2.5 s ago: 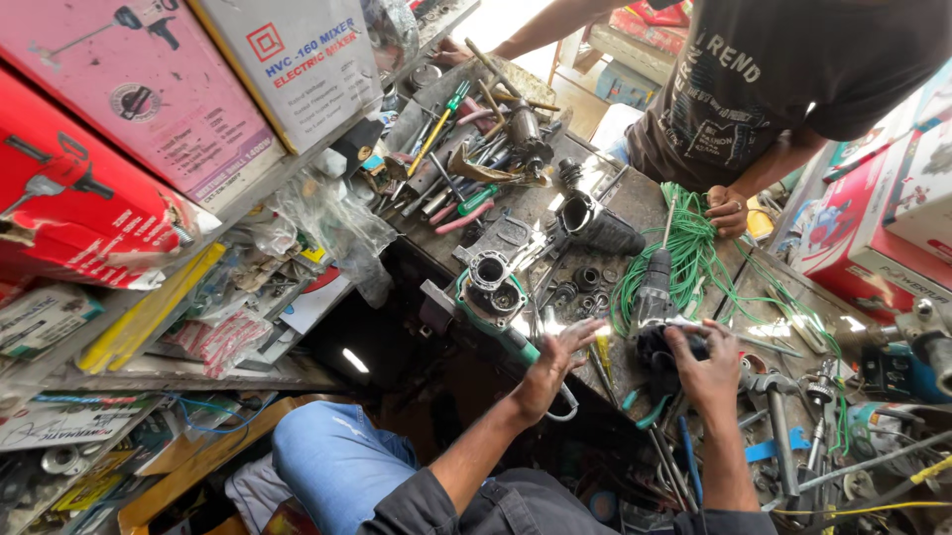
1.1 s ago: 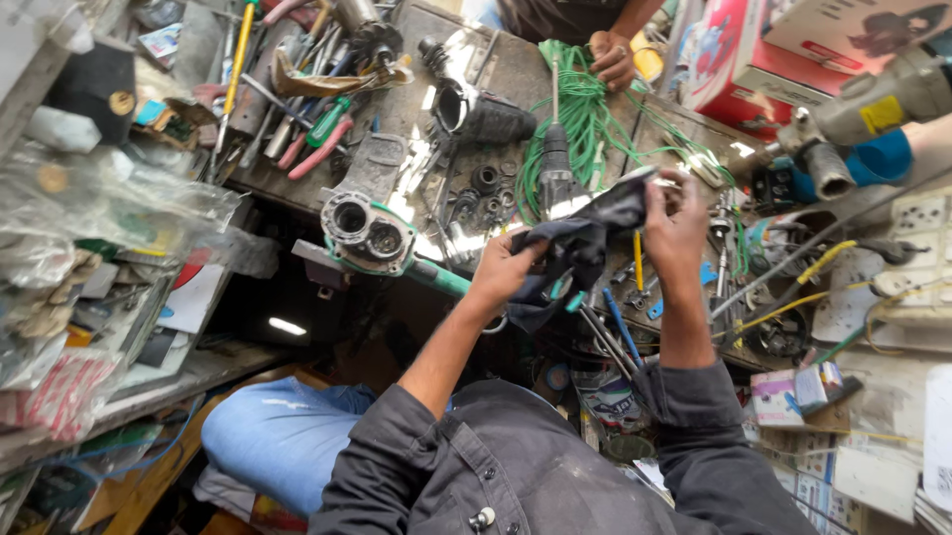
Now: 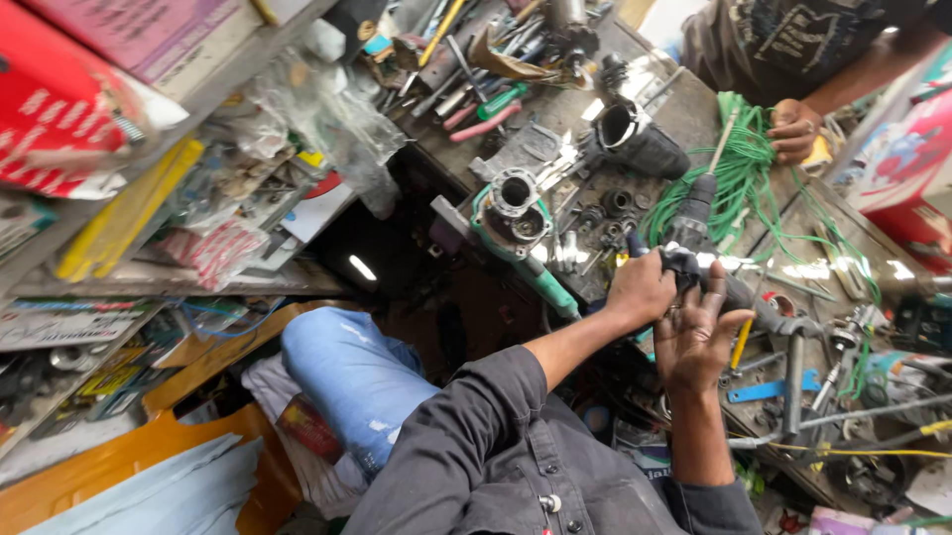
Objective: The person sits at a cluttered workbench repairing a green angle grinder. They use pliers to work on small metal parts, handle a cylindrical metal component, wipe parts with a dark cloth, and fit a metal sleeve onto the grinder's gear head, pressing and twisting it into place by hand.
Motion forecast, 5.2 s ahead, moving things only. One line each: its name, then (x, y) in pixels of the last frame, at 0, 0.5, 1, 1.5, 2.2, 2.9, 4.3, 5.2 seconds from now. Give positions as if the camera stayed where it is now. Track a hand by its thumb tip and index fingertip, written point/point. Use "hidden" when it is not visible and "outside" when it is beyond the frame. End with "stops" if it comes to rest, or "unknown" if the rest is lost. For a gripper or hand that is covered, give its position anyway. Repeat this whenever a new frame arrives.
dark cloth: (677, 267) (707, 302) (724, 284) stops
silver metal cylinder sleeve: hidden hidden (581, 249) (576, 249) (610, 271) stops
left hand: (671, 270)/(661, 266) (699, 304)/(686, 277) (579, 300)/(578, 285) (562, 310)/(562, 299) (599, 291)/(596, 244) (590, 271)/(594, 261) (587, 248)/(592, 265) (591, 241)/(595, 264)
right hand: (747, 311)/(714, 262) (728, 299)/(745, 288) (634, 284)/(646, 273) (567, 273)/(581, 259) (617, 284)/(625, 268) (620, 270)/(614, 259) (621, 263)/(612, 256) (629, 265)/(618, 252)

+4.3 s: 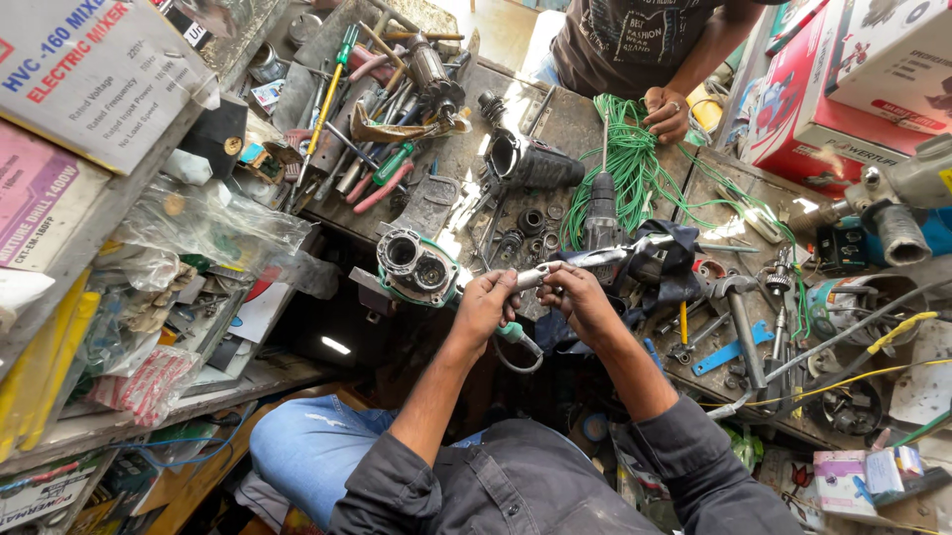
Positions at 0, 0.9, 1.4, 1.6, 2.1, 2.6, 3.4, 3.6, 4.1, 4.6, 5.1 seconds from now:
left hand: (512, 272)/(523, 286) (513, 265)/(525, 284) (510, 262)/(521, 285) (507, 264)/(522, 286) (501, 266)/(519, 289) (497, 266)/(512, 287) (517, 279)/(532, 297) (525, 282)/(539, 300) (522, 285)/(536, 303) (525, 290)/(536, 289) (521, 275)/(527, 267)
right hand: (551, 275)/(542, 272) (556, 276)/(544, 267) (561, 269)/(545, 267) (556, 275)/(543, 272) (560, 274)/(548, 276) (543, 300)/(545, 299) (567, 323)/(564, 315) (572, 325)/(570, 312) (594, 315)/(586, 305) (548, 319)/(550, 282) (558, 277)/(541, 268)

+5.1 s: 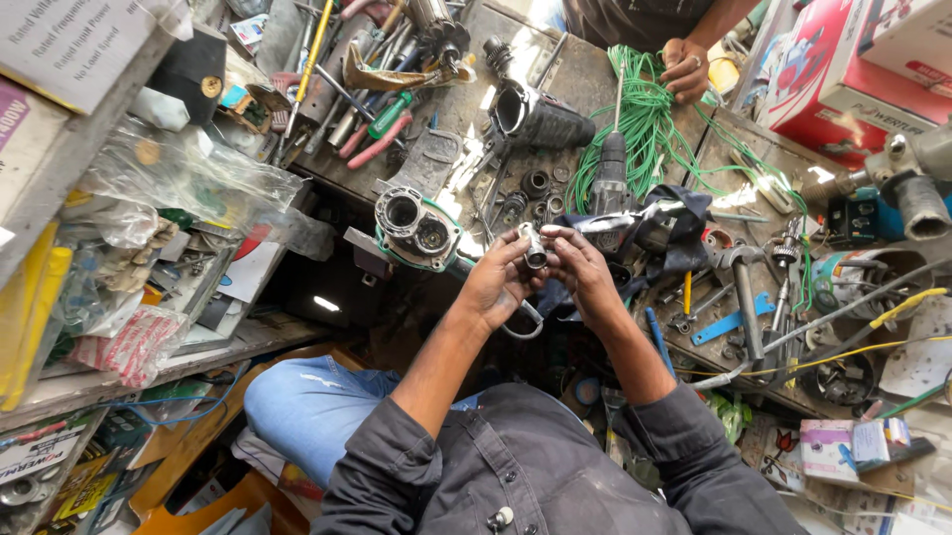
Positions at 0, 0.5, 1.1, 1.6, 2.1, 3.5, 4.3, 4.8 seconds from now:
silver metal cylinder sleeve: (533, 248) (526, 232) (491, 255) (503, 271) (547, 186) (521, 252) (528, 269) (529, 268)
teal-handled pliers: hidden hidden hidden hidden hidden (626, 311) (626, 311) (638, 294)
left hand: (522, 239)/(528, 230) (503, 226)/(497, 219) (519, 275)/(523, 267) (516, 272)/(523, 267) (527, 238)/(524, 224) (521, 248)/(517, 228) (531, 250)/(531, 249) (519, 243)/(529, 246)
right hand: (561, 241)/(543, 232) (540, 230)/(531, 214) (443, 169)/(429, 137) (452, 172)/(445, 142) (561, 178)/(551, 155) (668, 220)/(709, 189) (655, 294)/(670, 285) (627, 296)/(656, 287)

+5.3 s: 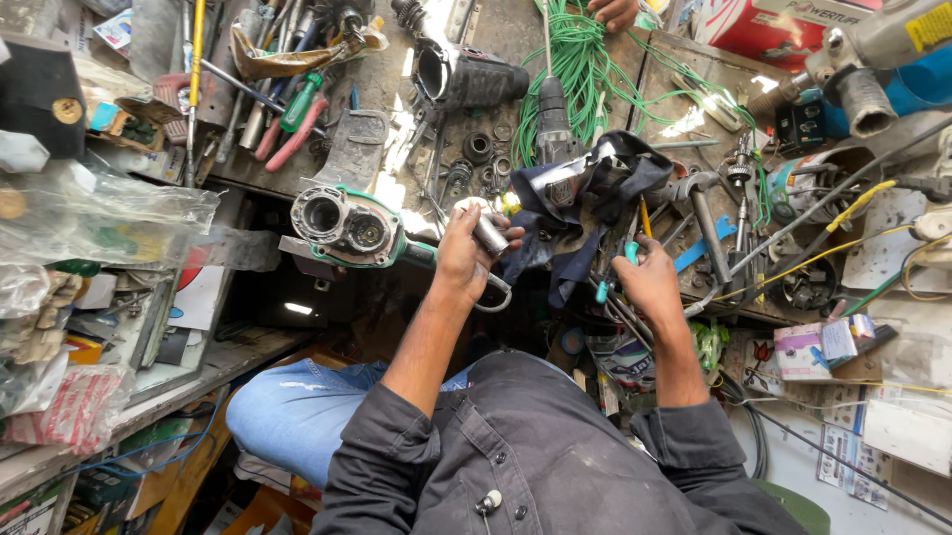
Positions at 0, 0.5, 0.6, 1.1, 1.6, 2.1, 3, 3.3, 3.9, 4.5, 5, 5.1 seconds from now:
silver metal cylinder sleeve: (488, 233) (506, 203) (500, 195) (455, 148) (458, 168) (464, 177) (491, 155) (484, 161) (470, 172) (458, 182) (430, 149) (432, 137)
teal-handled pliers: (622, 260) (661, 243) (659, 246) (534, 281) (507, 280) (505, 283) (529, 289) (548, 254) (503, 257) (552, 241) (620, 250) (619, 250)
left hand: (472, 206)/(481, 209) (507, 188)/(514, 188) (499, 166)/(512, 172) (421, 96)/(453, 106) (429, 118)/(460, 130) (438, 123)/(464, 136) (482, 92)/(499, 117) (461, 112)/(483, 130) (434, 144)/(459, 145) (433, 157)/(455, 155) (447, 138)/(398, 127) (446, 138)/(393, 127)
right hand: (621, 261)/(641, 238) (666, 278)/(664, 221) (665, 290)/(655, 230) (565, 312)/(506, 258) (544, 294)/(479, 251) (539, 307)/(483, 255) (544, 317)/(506, 263) (559, 289)/(521, 234) (515, 273)/(482, 246) (557, 265)/(545, 222) (619, 266)/(636, 223) (616, 266)/(637, 223)

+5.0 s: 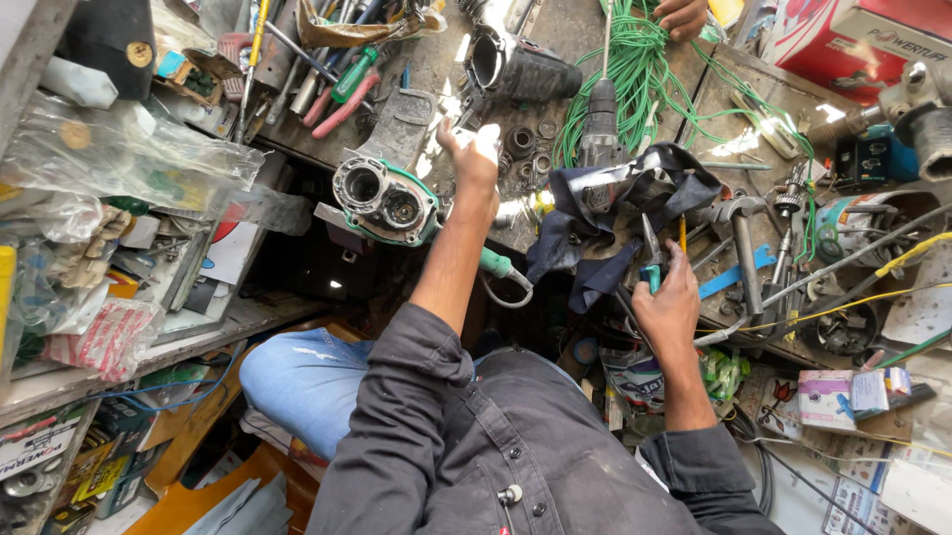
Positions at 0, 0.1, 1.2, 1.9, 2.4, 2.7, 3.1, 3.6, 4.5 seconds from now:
dark cloth: (632, 198) (632, 198) (632, 198) (640, 198) (634, 202) (613, 199) (621, 213) (627, 196) (584, 180)
silver metal cylinder sleeve: (473, 138) (477, 126) (500, 115) stops
teal-handled pliers: (652, 265) (651, 264) (635, 268) (638, 284) stops
left hand: (491, 129)/(445, 112) (491, 129)/(439, 112) (494, 229)/(496, 231) (557, 242)/(550, 216) (563, 257)/(561, 221) (641, 227)/(631, 169) (620, 187)/(613, 192) (629, 159)/(614, 197) (616, 175)/(609, 180)
right hand: (647, 282)/(671, 240) (644, 281)/(672, 241) (617, 281)/(643, 253) (724, 161)/(714, 172) (745, 151)/(710, 185) (732, 178)/(643, 166) (645, 221)/(658, 195) (669, 177)/(661, 172) (588, 198)/(611, 177)

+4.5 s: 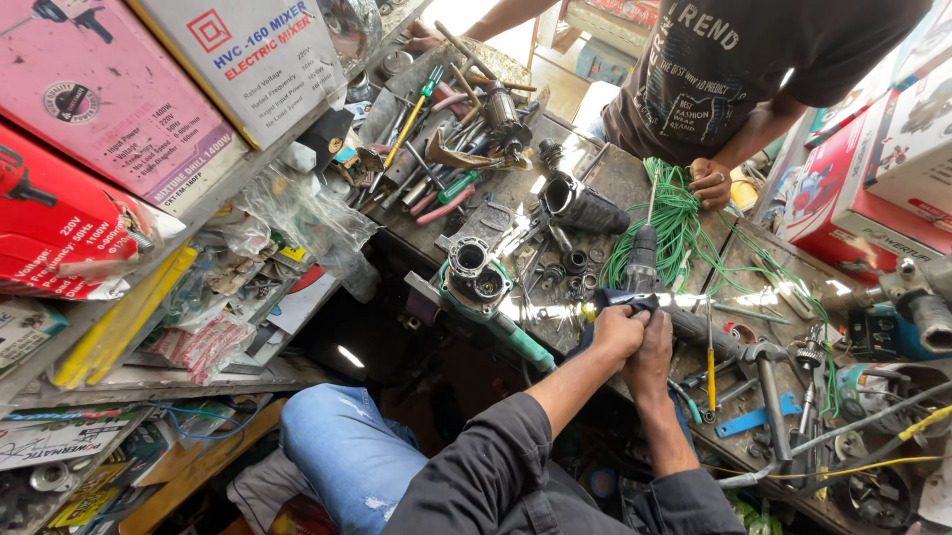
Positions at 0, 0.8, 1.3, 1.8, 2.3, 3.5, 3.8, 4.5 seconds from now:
dark cloth: (626, 305) (653, 325) (669, 321) (651, 322) stops
left hand: (651, 308)/(644, 312) (659, 306)/(635, 309) (589, 380)/(587, 368) (527, 368)/(528, 361) (516, 359)/(515, 353) (480, 340)/(482, 333) stops
right hand: (626, 323)/(648, 308) (665, 323)/(684, 309) (611, 302)/(605, 276) (503, 310)/(489, 277) (494, 311)/(501, 286) (509, 323)/(492, 283) (512, 312)/(497, 275) (515, 313)/(492, 292)

